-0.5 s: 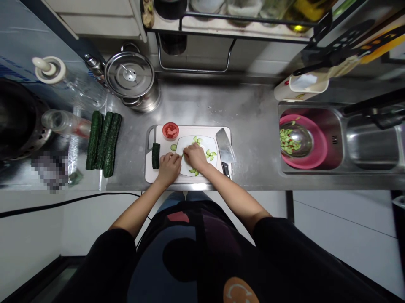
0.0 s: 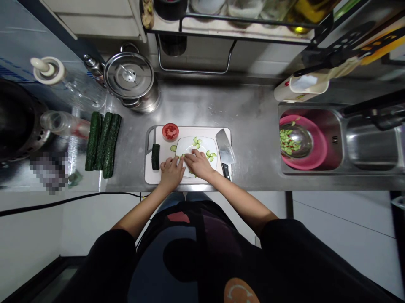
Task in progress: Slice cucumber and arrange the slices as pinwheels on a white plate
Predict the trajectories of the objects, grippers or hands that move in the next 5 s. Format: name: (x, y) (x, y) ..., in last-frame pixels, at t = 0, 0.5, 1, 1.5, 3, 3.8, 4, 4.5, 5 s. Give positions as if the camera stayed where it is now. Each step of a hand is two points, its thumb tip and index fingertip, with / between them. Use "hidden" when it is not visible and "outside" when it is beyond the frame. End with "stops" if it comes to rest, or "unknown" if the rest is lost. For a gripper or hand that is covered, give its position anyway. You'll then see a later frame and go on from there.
thin cucumber slice: (173, 148) (173, 148) (173, 148) (173, 148) (182, 154) stops
left hand: (182, 167)/(183, 157) (186, 170)/(182, 158) (177, 164)/(178, 156) (171, 150)/(171, 149) (179, 155)/(183, 157) stops

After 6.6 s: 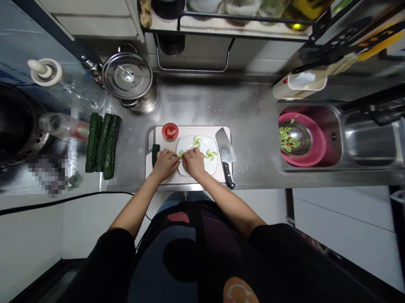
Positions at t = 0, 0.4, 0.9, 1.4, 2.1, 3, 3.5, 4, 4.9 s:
left hand: (178, 161)/(180, 160) (178, 161)/(180, 160) (176, 156)/(177, 157) (179, 162)/(180, 163) (195, 172)/(196, 170) (193, 172)/(195, 172) (166, 142)/(167, 140) (169, 130)/(168, 130) (169, 129)/(171, 132)
right hand: (182, 156)/(183, 159) (183, 156)/(183, 159) (187, 157)/(186, 158) (208, 158)/(203, 156) (200, 169)/(194, 166) (200, 168)/(196, 166) (204, 164)/(202, 167) (205, 163)/(203, 167) (205, 160)/(202, 164)

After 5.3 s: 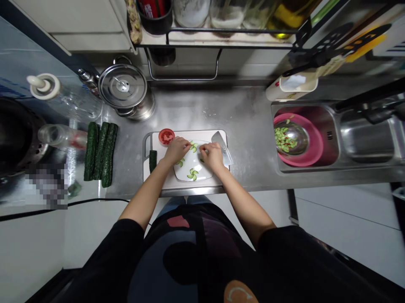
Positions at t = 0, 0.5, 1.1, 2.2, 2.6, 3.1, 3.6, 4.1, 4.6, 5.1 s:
small red tomato piece: hidden hidden hidden hidden hidden hidden hidden (193, 161) (203, 169) (207, 164)
left hand: (189, 146)/(190, 148) (191, 147)/(192, 149) (191, 146)/(192, 149) (189, 147)/(192, 148) (170, 136)/(174, 137) (162, 139)/(164, 139) (166, 136)/(166, 138) (192, 160)/(191, 161) (202, 171)/(202, 172) (204, 167)/(207, 166)
right hand: (202, 150)/(198, 152) (197, 147)/(194, 148) (196, 147)/(194, 149) (198, 147)/(194, 149) (200, 147)/(196, 148) (196, 156)/(193, 158) (196, 162)/(193, 164) (196, 165)/(192, 164) (204, 170)/(203, 172) (209, 166)/(207, 168)

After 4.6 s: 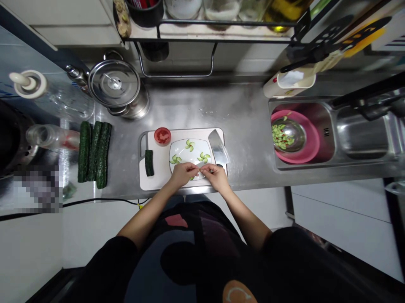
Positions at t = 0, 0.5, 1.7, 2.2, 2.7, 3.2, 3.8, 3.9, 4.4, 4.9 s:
small red tomato piece: (200, 169) (204, 163) (204, 157) stops
left hand: (198, 170)/(199, 171) (201, 166)/(204, 166) (200, 159)/(205, 159) (200, 158)/(204, 159) (200, 159)/(205, 160) (200, 157)/(204, 159) (158, 143)/(160, 141) (161, 141)/(162, 140) (163, 138)/(162, 142) (188, 172)/(189, 174)
right hand: (201, 170)/(199, 171) (206, 166)/(204, 168) (206, 160)/(204, 159) (207, 160)/(203, 159) (207, 160)/(203, 159) (207, 160)/(203, 160) (199, 166)/(196, 168) (198, 166)/(195, 169) (199, 165)/(195, 167) (194, 171)/(189, 170)

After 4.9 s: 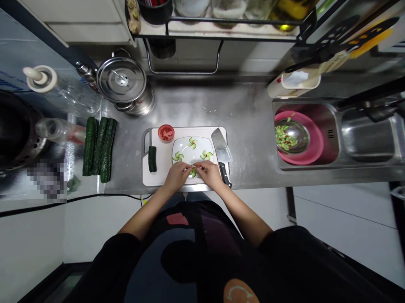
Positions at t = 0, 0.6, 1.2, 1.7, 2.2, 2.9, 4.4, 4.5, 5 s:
left hand: (190, 168)/(191, 171) (192, 172)/(191, 175) (191, 172)/(191, 173) (187, 173)/(188, 174) (188, 171)/(188, 173) (167, 136)/(168, 137) (178, 160)/(179, 162) (175, 159)/(176, 160) (173, 160)/(176, 158)
right hand: (196, 167)/(191, 166) (197, 171)/(195, 174) (195, 171)/(193, 173) (196, 172)/(193, 173) (197, 172)/(195, 173) (196, 168)/(193, 170) (182, 162)/(180, 163) (182, 160)/(180, 162) (178, 158)/(179, 161)

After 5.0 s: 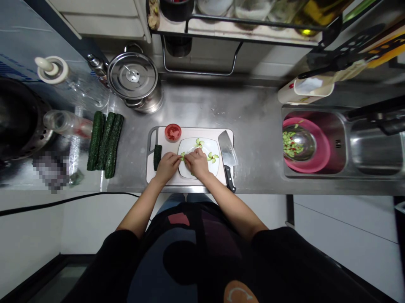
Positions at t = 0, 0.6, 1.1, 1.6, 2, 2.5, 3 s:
white square plate: (199, 158) (199, 158) (199, 158) (199, 158) (199, 157) (195, 159) (191, 162)
left hand: (179, 159)/(182, 158) (180, 159)/(183, 159) (181, 159)/(183, 159) (174, 161)/(175, 156) (181, 171)/(179, 167) (178, 174)/(177, 170) (174, 175)/(172, 172)
right hand: (184, 158)/(184, 161) (184, 158)/(184, 161) (186, 160)/(185, 160) (210, 159)/(206, 156) (220, 171)/(217, 166) (215, 171)/(215, 167) (211, 172)/(211, 168)

